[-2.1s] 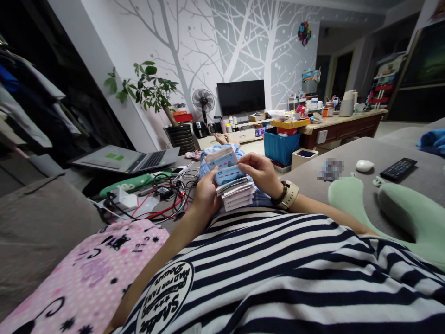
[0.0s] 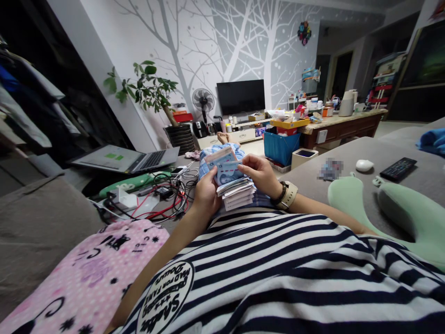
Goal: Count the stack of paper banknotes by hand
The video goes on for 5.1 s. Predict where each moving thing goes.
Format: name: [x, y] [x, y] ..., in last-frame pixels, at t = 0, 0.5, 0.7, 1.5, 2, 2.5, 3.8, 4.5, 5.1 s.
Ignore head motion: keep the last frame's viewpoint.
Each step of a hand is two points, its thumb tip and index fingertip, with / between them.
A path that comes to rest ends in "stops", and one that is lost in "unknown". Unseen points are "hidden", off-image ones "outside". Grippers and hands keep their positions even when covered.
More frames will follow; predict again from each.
left hand: [220, 160]/[225, 155] [222, 161]/[225, 152] [222, 161]/[225, 153] [225, 161]/[228, 158] [226, 169]/[224, 160] [225, 166]/[226, 159] [222, 162]/[225, 154] [224, 161]/[228, 158] [226, 168]/[225, 163]

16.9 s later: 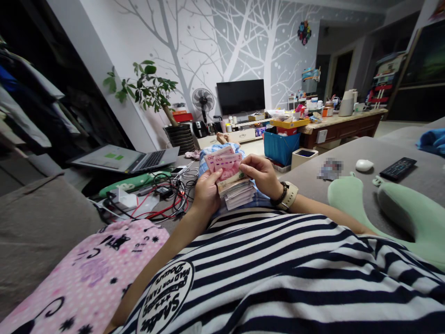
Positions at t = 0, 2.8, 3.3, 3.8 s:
left hand: [227, 163]/[221, 153] [218, 156]/[221, 157] [218, 157]/[221, 160] [227, 167]/[222, 159]
right hand: [232, 165]/[242, 170] [232, 161]/[243, 172] [238, 159]/[244, 176] [228, 165]/[246, 164]

